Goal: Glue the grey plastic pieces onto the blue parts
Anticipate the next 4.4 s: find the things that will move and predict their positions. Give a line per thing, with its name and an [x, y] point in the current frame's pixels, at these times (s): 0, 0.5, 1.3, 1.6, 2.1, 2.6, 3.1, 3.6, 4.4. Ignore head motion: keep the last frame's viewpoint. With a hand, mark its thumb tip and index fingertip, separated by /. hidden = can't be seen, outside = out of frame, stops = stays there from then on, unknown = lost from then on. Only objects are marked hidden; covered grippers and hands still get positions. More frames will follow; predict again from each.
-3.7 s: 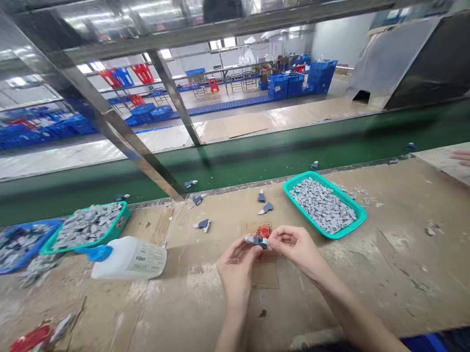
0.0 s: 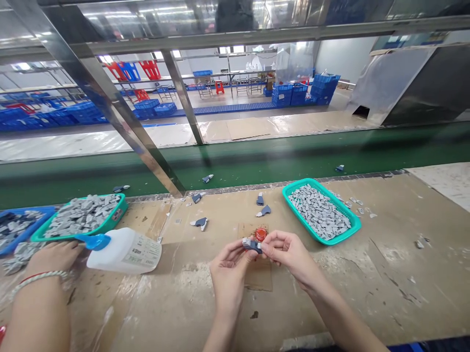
blue part with grey tip: [253, 244] [271, 227] [251, 168] [238, 176] stops
blue part with grey tip: [260, 199] [260, 199] [260, 199] [259, 195] [229, 226] [237, 246] [261, 246] [265, 250] [263, 225]
small grey plastic piece: hidden hidden hidden [291, 199] [266, 228] [265, 230] [267, 244] [268, 250] hidden
left hand: [255, 251]/[247, 241] [259, 238]/[253, 224] [250, 177]/[247, 173] [262, 194]/[257, 192] [231, 226]/[227, 221] [237, 250]/[232, 242] [260, 252]/[256, 240] [260, 255]/[256, 244] [261, 230]/[256, 213]
right hand: [262, 245]/[264, 247] [278, 227]/[272, 229] [304, 197]/[299, 198] [294, 202]/[289, 199] [267, 226]/[269, 230] [267, 226]/[269, 232] [270, 238]/[273, 245] [268, 245]/[273, 250] [293, 216]/[279, 221]

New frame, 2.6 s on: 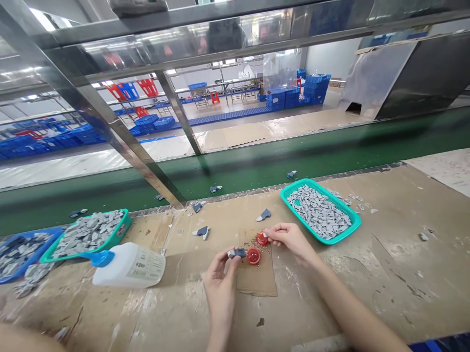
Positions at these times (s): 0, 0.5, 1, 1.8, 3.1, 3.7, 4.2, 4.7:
blue part with grey tip: [237, 253] [258, 252] [262, 255] [260, 230] hidden [206, 183] stops
blue part with grey tip: [292, 174] [292, 174] [292, 174] [292, 174] hidden hidden [223, 255] [219, 260]
small grey plastic piece: [265, 235] [266, 248] [268, 255] hidden hidden hidden hidden hidden
left hand: [238, 257]/[233, 249] [261, 257]/[256, 246] [260, 260]/[256, 249] [260, 235]/[255, 218] unknown
right hand: [266, 231]/[269, 237] [268, 242]/[272, 249] [267, 250]/[273, 254] [290, 219]/[278, 225] [294, 199]/[292, 196] [300, 197]/[293, 196] [301, 205]/[304, 205] [303, 198]/[301, 202]

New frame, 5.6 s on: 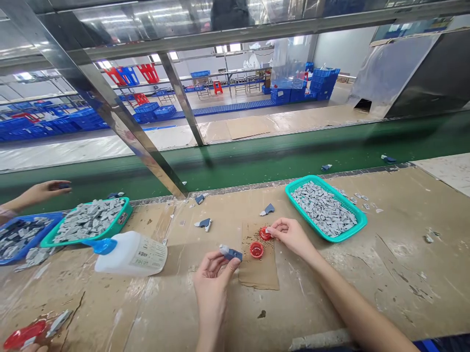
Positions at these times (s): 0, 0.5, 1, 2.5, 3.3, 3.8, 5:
blue part with grey tip: [231, 252] [253, 248] [264, 248] [264, 161] [229, 173] stops
blue part with grey tip: [326, 167] [326, 167] [326, 167] [326, 167] [265, 175] [223, 247] [265, 244]
small grey plastic piece: [268, 230] [274, 232] [269, 248] hidden hidden hidden hidden
small grey plastic piece: hidden hidden hidden hidden [280, 220] [267, 230] [273, 245]
left hand: [237, 259]/[226, 253] [258, 252]/[247, 243] [267, 256]/[257, 248] [264, 166]/[260, 162] [261, 176]/[259, 175] [222, 250]/[215, 247] [270, 249]/[263, 241]
right hand: [267, 229]/[271, 232] [277, 230]/[277, 235] [270, 244]/[275, 249] [312, 195]/[305, 197] [281, 220]/[280, 222] [267, 229]/[270, 232] [274, 246]/[277, 244]

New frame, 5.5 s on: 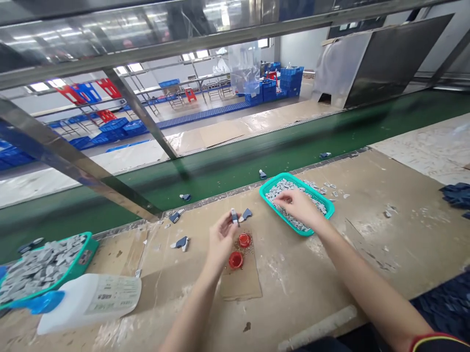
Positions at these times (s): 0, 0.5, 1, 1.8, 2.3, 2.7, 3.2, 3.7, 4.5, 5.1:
blue part with grey tip: [234, 217] [231, 174] [162, 205] stops
blue part with grey tip: [262, 174] [262, 174] [251, 172] [179, 287] [180, 291] [199, 281] [212, 281] [224, 273] [228, 177] [169, 199]
blue part with grey tip: [325, 154] [325, 154] [325, 154] [325, 154] [325, 154] [325, 154] [325, 154] [325, 154] [325, 154] [244, 179]
small grey plastic piece: hidden hidden hidden [247, 241] [244, 242] [246, 244] [243, 258] [247, 258] hidden hidden
left hand: [238, 223]/[235, 210] [234, 178]/[230, 173] [249, 177]/[246, 176] [198, 278]/[191, 274] [210, 277]/[201, 268] [233, 264]/[225, 257] [239, 267]/[233, 258] [242, 265]/[238, 254] [226, 184]/[224, 180] [244, 182]/[242, 178]
right hand: [274, 205]/[273, 209] [280, 205]/[281, 204] [281, 198]/[277, 198] [246, 237]/[250, 239] [241, 241]/[248, 242] [246, 244]/[250, 249] [242, 255]/[250, 258] [246, 258]/[247, 258] [282, 202]/[282, 200] [265, 213]/[261, 215]

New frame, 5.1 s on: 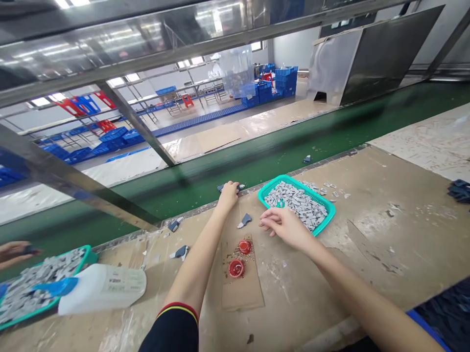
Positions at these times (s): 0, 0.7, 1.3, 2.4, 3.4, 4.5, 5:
blue part with grey tip: [240, 187] [162, 310] [188, 302] [236, 274] [230, 174] [163, 214] [163, 214]
blue part with grey tip: [308, 159] [308, 159] [308, 159] [308, 159] [308, 159] [154, 311] [169, 311]
small grey plastic piece: [261, 222] [245, 249] [242, 253] [252, 263] hidden hidden hidden
small grey plastic piece: hidden hidden hidden hidden [280, 207] [243, 250] [240, 260]
left hand: [242, 187]/[240, 183] [195, 292]/[186, 277] [227, 277]/[220, 264] [249, 272]/[245, 255] [240, 181]/[236, 174] [204, 286]/[194, 280] [230, 276]/[221, 271]
right hand: [264, 219]/[261, 221] [242, 248]/[249, 250] [241, 253]/[248, 255] [249, 265]/[253, 264] [282, 207]/[283, 211] [240, 250]/[247, 252] [239, 261]/[245, 261]

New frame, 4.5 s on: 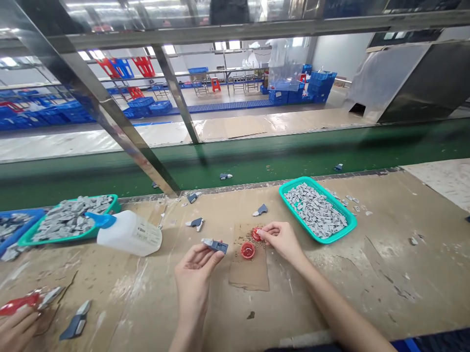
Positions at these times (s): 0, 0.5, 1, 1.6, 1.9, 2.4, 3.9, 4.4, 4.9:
blue part with grey tip: [216, 245] [228, 250] [245, 254] [261, 192] [252, 168] [203, 183] stops
blue part with grey tip: [261, 210] [261, 210] [261, 210] [261, 210] [261, 210] [262, 207] [225, 246] [248, 243] [255, 244]
small grey plastic piece: [258, 232] [260, 238] [260, 250] hidden hidden hidden hidden hidden hidden
small grey plastic piece: hidden hidden hidden hidden hidden [307, 195] [258, 232] [257, 241] [261, 246]
left hand: [222, 251]/[212, 245] [248, 250]/[238, 244] [259, 256]/[253, 248] [247, 202]/[246, 192] [245, 176]/[243, 171] [263, 208]/[260, 201] [224, 250]/[219, 239] [248, 248]/[242, 237] [257, 248]/[255, 235]
right hand: [256, 231]/[261, 235] [261, 238]/[264, 240] [258, 252]/[264, 250] [304, 203]/[303, 202] [298, 205]/[300, 205] [309, 196]/[307, 199] [258, 231]/[263, 234] [259, 240]/[263, 244] [263, 244]/[262, 243]

